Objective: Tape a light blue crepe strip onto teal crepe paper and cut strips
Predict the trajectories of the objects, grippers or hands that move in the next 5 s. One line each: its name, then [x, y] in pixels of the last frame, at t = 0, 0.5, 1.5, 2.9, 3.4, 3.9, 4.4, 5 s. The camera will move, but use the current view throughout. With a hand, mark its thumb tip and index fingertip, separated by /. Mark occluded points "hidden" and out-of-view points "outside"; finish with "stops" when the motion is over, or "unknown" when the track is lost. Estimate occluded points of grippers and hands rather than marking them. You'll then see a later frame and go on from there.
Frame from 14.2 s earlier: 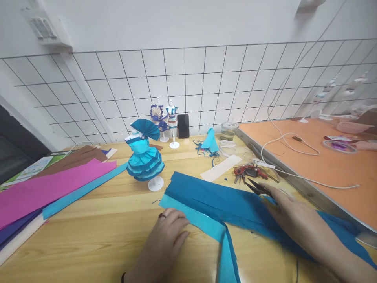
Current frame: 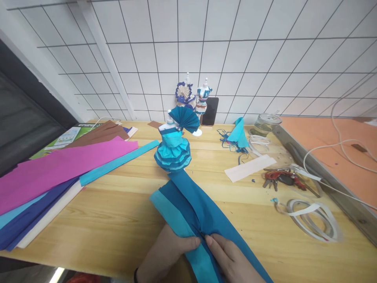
yellow-handled thread snips: [205, 239] [205, 238] [208, 238] [199, 233] [193, 228] [192, 229] [194, 229] [197, 236]
teal crepe paper sheet: [213, 222] [213, 222] [212, 221] [205, 219] [200, 216] [200, 216] [200, 216] [202, 220]
light blue crepe strip: [188, 236] [187, 235] [189, 239] [184, 240] [181, 239] [182, 241] stops
left hand: [205, 240]/[200, 212] [204, 240]/[202, 214] [193, 221]/[196, 217] [189, 228]/[190, 220] [186, 225]/[187, 217] [186, 226]/[187, 219] [186, 227]/[189, 225] [185, 225]/[189, 235]
right hand: [208, 238]/[200, 248] [205, 234]/[205, 256] [206, 234]/[211, 256] [201, 227]/[194, 234] [193, 224]/[189, 236] [191, 223]/[193, 246] [192, 225]/[199, 246] [194, 233]/[197, 252]

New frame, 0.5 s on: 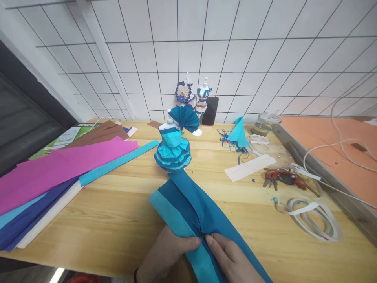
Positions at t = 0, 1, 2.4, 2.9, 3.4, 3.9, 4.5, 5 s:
yellow-handled thread snips: [205, 238] [208, 238] [199, 232] [193, 228] [192, 228] [194, 229] [197, 236] [204, 243]
teal crepe paper sheet: [213, 222] [213, 221] [205, 219] [200, 216] [200, 216] [200, 215] [202, 220] [202, 221]
light blue crepe strip: [187, 235] [189, 238] [185, 240] [182, 239] [182, 241] stops
left hand: [204, 240]/[202, 213] [193, 221]/[196, 216] [189, 228]/[190, 219] [186, 225]/[187, 217] [186, 226]/[187, 219] [186, 226]/[189, 225] [185, 225]/[189, 235] [184, 221]/[186, 223]
right hand: [205, 234]/[205, 256] [206, 234]/[211, 256] [201, 227]/[194, 233] [193, 223]/[189, 236] [191, 223]/[194, 246] [192, 224]/[199, 245] [194, 233]/[197, 252] [193, 260]/[203, 259]

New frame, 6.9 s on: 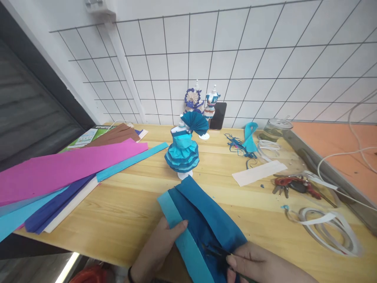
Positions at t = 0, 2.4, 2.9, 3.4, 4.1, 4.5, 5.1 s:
yellow-handled thread snips: hidden hidden [262, 246] [275, 210] [263, 189] [270, 216] [252, 215]
teal crepe paper sheet: [213, 226] [216, 230] [224, 238] [264, 233] [289, 230] [298, 222] [298, 222]
light blue crepe strip: [186, 242] [184, 244] [188, 247] [226, 237] [234, 227] [231, 224] [233, 232]
left hand: [190, 218]/[192, 213] [201, 243]/[193, 214] [203, 244]/[193, 208] [196, 244]/[203, 231] [202, 208]/[209, 205] [205, 210]/[209, 220] [213, 214]/[222, 217]

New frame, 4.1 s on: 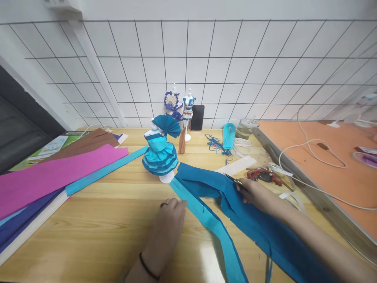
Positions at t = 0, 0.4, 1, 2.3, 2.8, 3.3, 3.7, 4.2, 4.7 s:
yellow-handled thread snips: [237, 183] [241, 207] [225, 209] hidden hidden [202, 242] [195, 239] [187, 244] [183, 239]
teal crepe paper sheet: [253, 218] [254, 209] [254, 209] [230, 221] [225, 223] [221, 219] [212, 216] [210, 220] [206, 220]
light blue crepe strip: [212, 222] [210, 221] [209, 227] [185, 244] [178, 246] [180, 243] [175, 244] [173, 251] [171, 252]
left hand: [182, 209]/[189, 205] [185, 211]/[190, 220] [190, 214]/[200, 215] [174, 216]/[164, 201] [170, 219]/[162, 204] [176, 228]/[174, 215] [173, 229]/[169, 218] [169, 235]/[169, 230] [169, 236]/[167, 226]
right hand: [243, 189]/[241, 192] [232, 210]/[238, 218] [212, 223]/[224, 226] unknown

